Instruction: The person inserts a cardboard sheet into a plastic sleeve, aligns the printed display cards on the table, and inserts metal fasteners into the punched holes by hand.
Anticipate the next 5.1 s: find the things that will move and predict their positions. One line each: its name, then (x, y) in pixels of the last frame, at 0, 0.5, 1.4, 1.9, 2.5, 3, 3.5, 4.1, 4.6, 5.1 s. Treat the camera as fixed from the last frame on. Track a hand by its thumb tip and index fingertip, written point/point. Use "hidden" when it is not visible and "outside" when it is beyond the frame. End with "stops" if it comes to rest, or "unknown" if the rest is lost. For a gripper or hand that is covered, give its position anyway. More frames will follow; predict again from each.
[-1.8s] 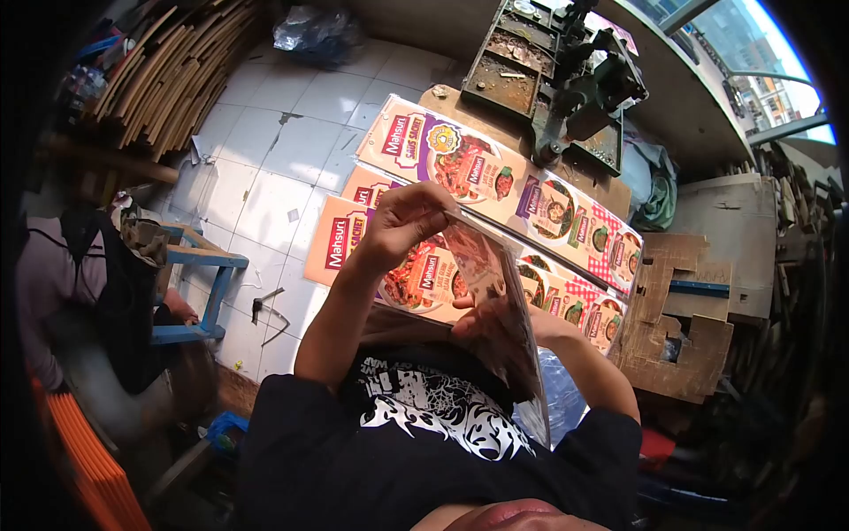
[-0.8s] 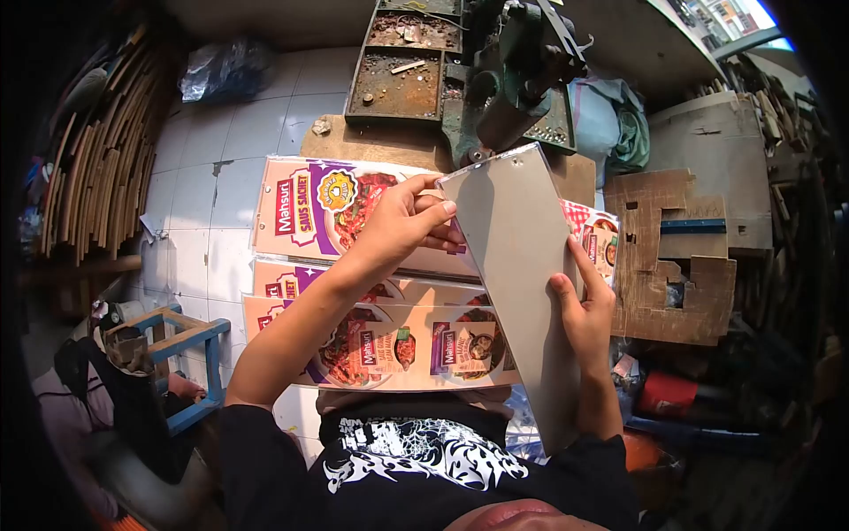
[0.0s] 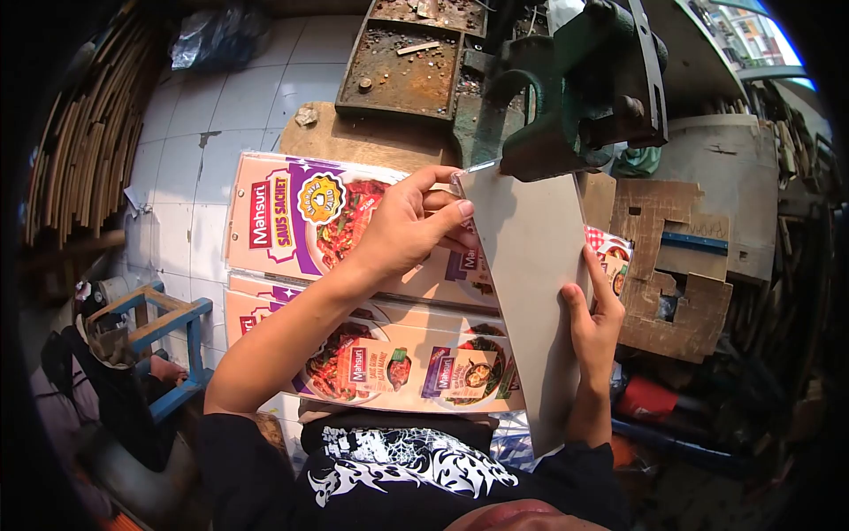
printed display card in clear plastic sleeve: (537, 285) (537, 284) (535, 297) (536, 296) (551, 359) (526, 423) (384, 445) (425, 363) (425, 357) (393, 401)
stack of printed display cards: (414, 356) (414, 356) (414, 356) (414, 356) (414, 356) (414, 356) (414, 356) (414, 356) (419, 406) (393, 380)
left hand: (470, 203)/(469, 181) (469, 201)/(468, 179) (466, 197)/(472, 199) (466, 192)/(474, 195) (465, 195)/(483, 206) (443, 190)/(499, 253) (226, 372)/(241, 360) (239, 315)/(215, 290) (248, 324)/(250, 306) (194, 385)/(175, 346)
right hand: (565, 283)/(586, 247) (565, 280)/(584, 244) (563, 283)/(583, 246) (563, 285)/(584, 249) (558, 371)/(530, 340) (545, 399)/(441, 410) (511, 429)/(466, 433) (609, 343)/(628, 318) (597, 357)/(596, 342) (635, 400)/(651, 373)

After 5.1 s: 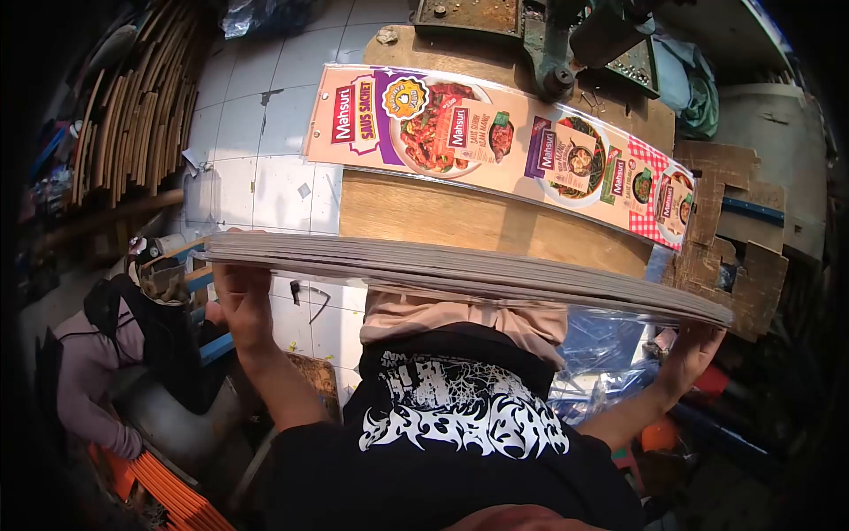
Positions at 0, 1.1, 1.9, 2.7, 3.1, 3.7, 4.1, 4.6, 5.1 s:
printed display card in clear plastic sleeve: (471, 281) (478, 254) (489, 246) (503, 247) (529, 280) (508, 167) (511, 177) (525, 148) (523, 149)
stack of printed display cards: (471, 265) (474, 218) (489, 256) (481, 255) (496, 253) stops
left hand: (255, 269)/(241, 233) (284, 237)/(280, 212) (302, 217)/(283, 201) (292, 234)/(287, 209) (284, 265)/(284, 222) (324, 162)/(293, 119) (322, 156)/(294, 127) (372, 104)/(336, 71) (455, 86)/(433, 56)
right hand: (704, 332)/(718, 308) (682, 314)/(695, 286) (660, 286)/(673, 272) (697, 295)/(706, 281) (702, 288)/(706, 278) (640, 235)/(673, 206) (665, 243)/(687, 235) (670, 207)/(689, 203) (625, 144)/(648, 140)

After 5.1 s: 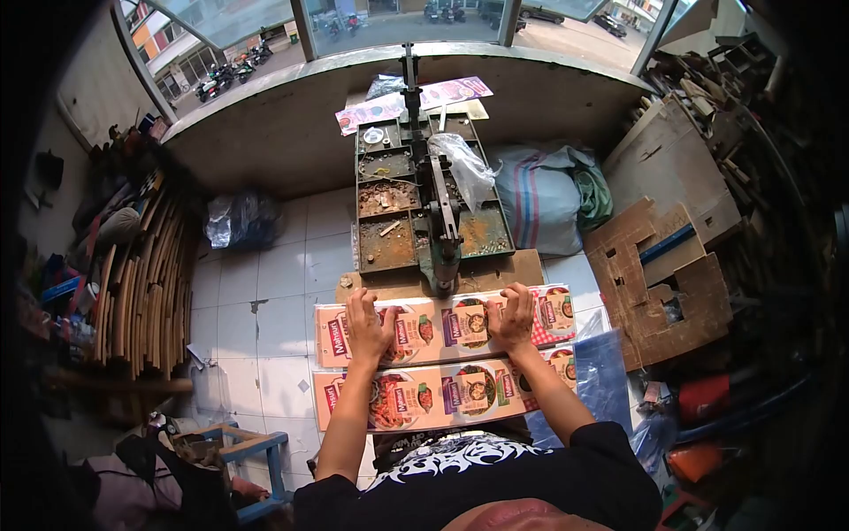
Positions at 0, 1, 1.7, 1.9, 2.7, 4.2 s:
right hand: (491, 302)/(502, 293) (483, 299)/(503, 277) (481, 300)/(504, 276) (480, 300)/(500, 282) (480, 299)/(506, 278) (409, 409)/(406, 405)

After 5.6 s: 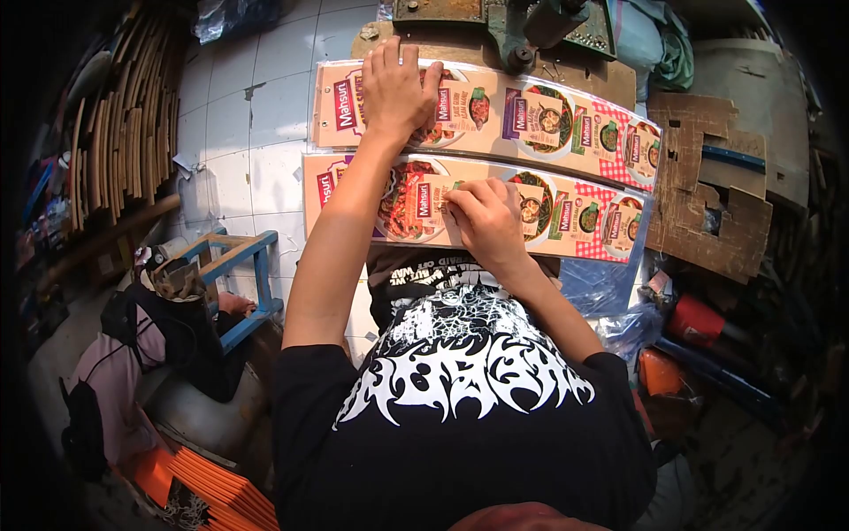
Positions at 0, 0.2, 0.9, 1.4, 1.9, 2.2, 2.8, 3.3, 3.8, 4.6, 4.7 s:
right hand: (450, 207)/(450, 196) (442, 211)/(443, 203) (496, 184)/(480, 185) (502, 204)/(487, 187) (507, 209)/(496, 187) (509, 211)/(500, 191) (506, 213)/(501, 193) (655, 196)/(656, 188) (684, 232)/(684, 230) (598, 172)/(600, 172) (602, 173)/(604, 173)

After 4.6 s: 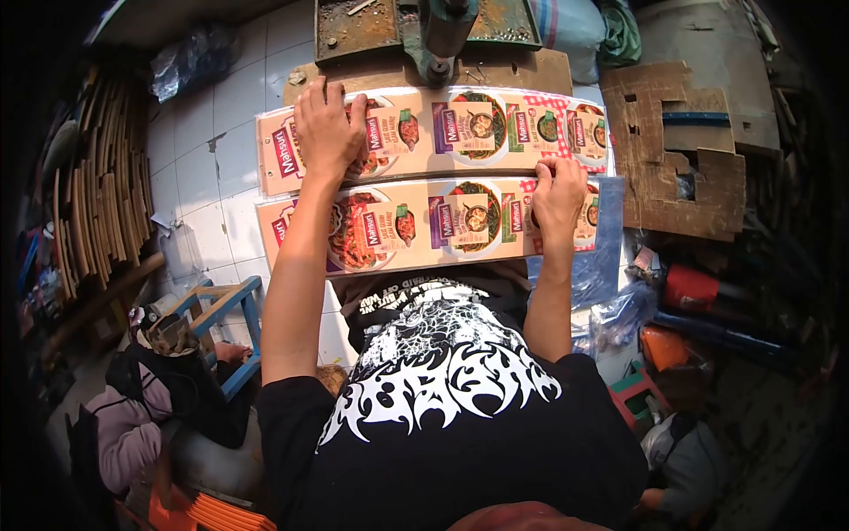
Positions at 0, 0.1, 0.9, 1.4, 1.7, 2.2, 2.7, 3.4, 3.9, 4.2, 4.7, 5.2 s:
right hand: (541, 166)/(543, 164) (545, 166)/(548, 165) (519, 162)/(519, 157) (502, 165)/(503, 159) (552, 155)/(552, 152) (518, 140)/(519, 135) (480, 74)/(491, 68) (519, 64)/(524, 66) (532, 61)/(541, 69) (527, 61)/(537, 73) (522, 73)/(530, 64) (526, 73)/(527, 67)

